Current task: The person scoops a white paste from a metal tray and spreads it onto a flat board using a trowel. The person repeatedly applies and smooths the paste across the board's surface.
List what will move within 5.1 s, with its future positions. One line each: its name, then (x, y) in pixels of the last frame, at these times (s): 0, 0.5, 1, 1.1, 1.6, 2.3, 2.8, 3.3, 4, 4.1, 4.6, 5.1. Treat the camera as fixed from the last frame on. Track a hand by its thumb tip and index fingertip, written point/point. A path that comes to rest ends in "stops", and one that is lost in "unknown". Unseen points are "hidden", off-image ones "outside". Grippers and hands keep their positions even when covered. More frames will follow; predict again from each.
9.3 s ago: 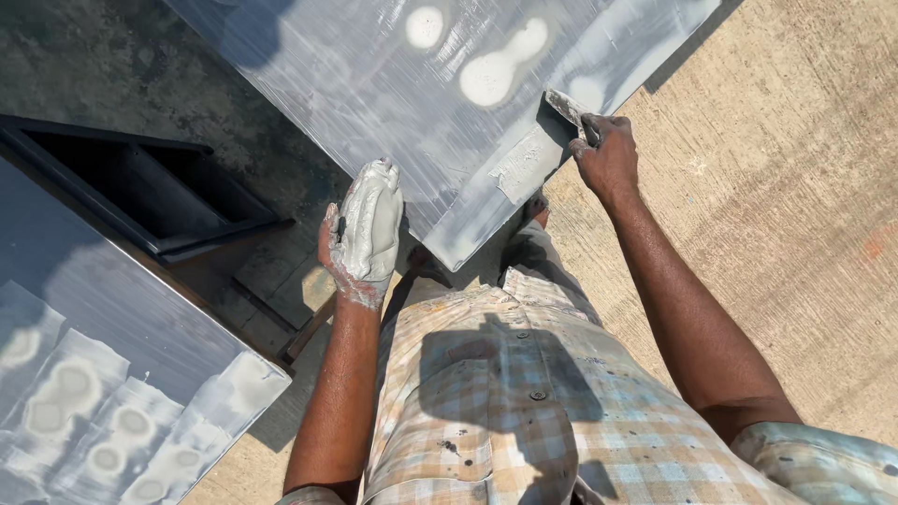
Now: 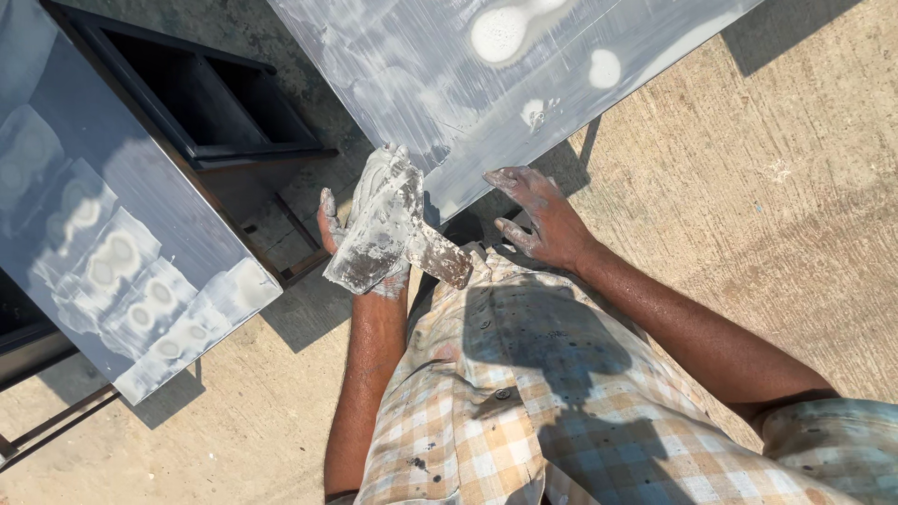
metal putty trowel: hidden hidden (431, 228) (437, 181) (430, 252) (552, 188) (518, 109) (400, 203) (466, 223) (427, 257) (339, 126) (556, 197)
lump of white putty: hidden hidden (345, 203) (374, 200) (384, 178) (296, 240) (337, 237) (321, 236) (301, 235) (288, 255) (316, 273) (303, 274)
right hand: (511, 214)/(508, 163) (445, 271)/(430, 209) (429, 274)/(421, 209) (435, 259)/(438, 187) (461, 260)/(453, 228) (562, 225)/(556, 179) (522, 140)/(535, 124) (404, 257)/(407, 202) (462, 261)/(474, 224) (441, 276)/(450, 238) (371, 146)/(355, 115) (574, 224)/(567, 201)

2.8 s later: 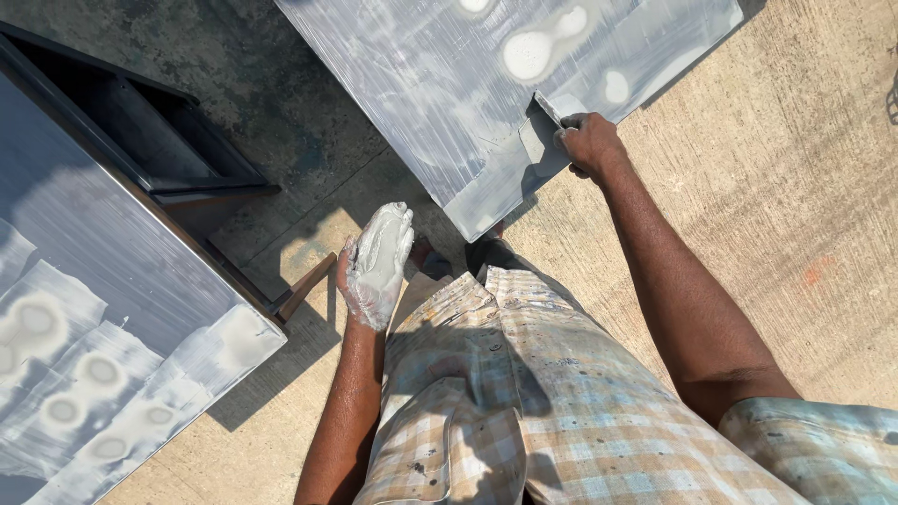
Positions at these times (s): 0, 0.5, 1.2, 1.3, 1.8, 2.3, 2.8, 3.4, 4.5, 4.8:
metal putty trowel: (553, 115) (495, 202) (509, 227) (474, 267) (386, 133) (601, 192) (668, 93) (590, 256) (848, 497) outside
lump of white putty: (382, 255) (362, 257) (334, 259) (327, 282) (329, 306) (354, 300) (473, 324) (527, 305) outside outside
left hand: (347, 239)/(384, 215) (431, 169)/(480, 166) (283, 259)/(321, 223) (273, 280)/(312, 240) (297, 327)/(303, 297) (307, 305)/(343, 251) (448, 326)/(438, 256) (523, 305)/(517, 274) (722, 422)/(677, 348) outside
right hand: (562, 143)/(565, 129) (510, 256)/(496, 202) (511, 266)/(515, 229) (496, 283)/(496, 245) (425, 153)/(406, 121) (623, 214)/(612, 195) (661, 146)/(666, 111) (628, 277)/(590, 257) outside/(831, 481) outside

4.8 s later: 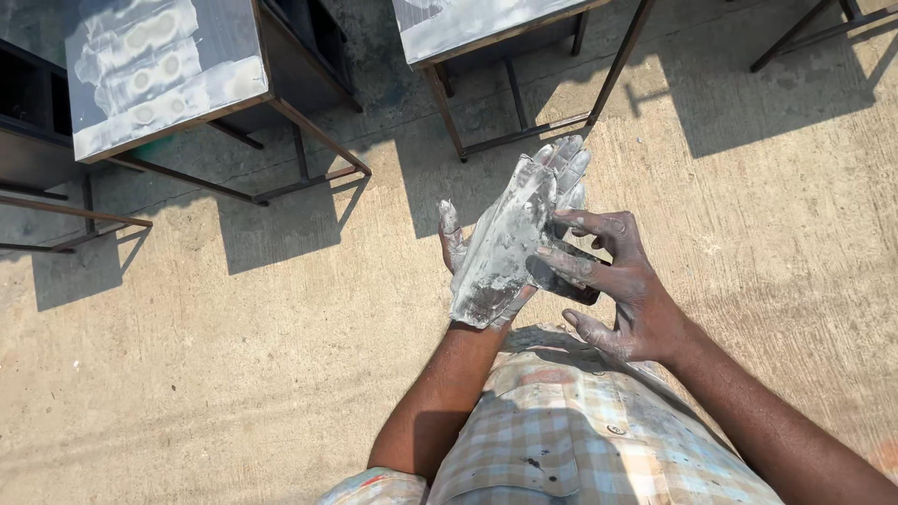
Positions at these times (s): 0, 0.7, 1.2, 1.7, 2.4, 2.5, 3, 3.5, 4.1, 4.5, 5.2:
metal putty trowel: (514, 250) (633, 296) (664, 222) (683, 72) outside outside outside outside outside outside outside
lump of white putty: (484, 241) hidden hidden hidden outside hidden hidden hidden hidden hidden outside
left hand: (453, 184)/(556, 154) (599, 218)/(667, 232) (636, 154)/(713, 158) (674, 4)/(742, 19) outside outside outside outside outside outside outside
right hand: (572, 300)/(557, 233) (730, 274)/(704, 223) (701, 268)/(702, 205) (709, 54)/(722, 6) outside outside outside outside outside outside outside

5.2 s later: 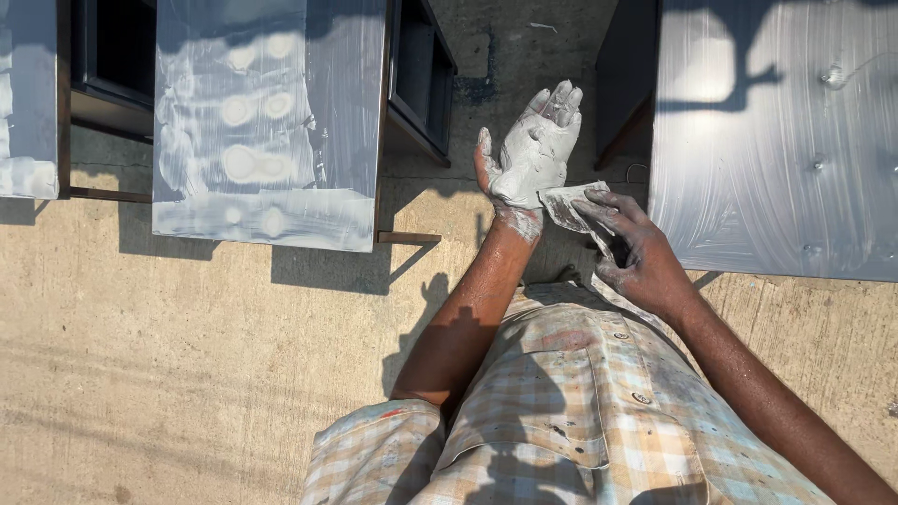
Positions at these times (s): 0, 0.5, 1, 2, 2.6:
metal putty trowel: (579, 213) (571, 233) (588, 223) (626, 234) (655, 213)
lump of white putty: (532, 159) (490, 183) (529, 177) (604, 218) (630, 214)
left hand: (485, 128)/(554, 92) (453, 131)/(524, 157) (528, 220)/(561, 163) (619, 161)/(634, 186) (556, 93)/(576, 95)
right hand: (598, 269)/(591, 207) (619, 262)/(602, 222) (641, 241)/(614, 205) (656, 237)/(631, 225) (708, 229)/(659, 206)

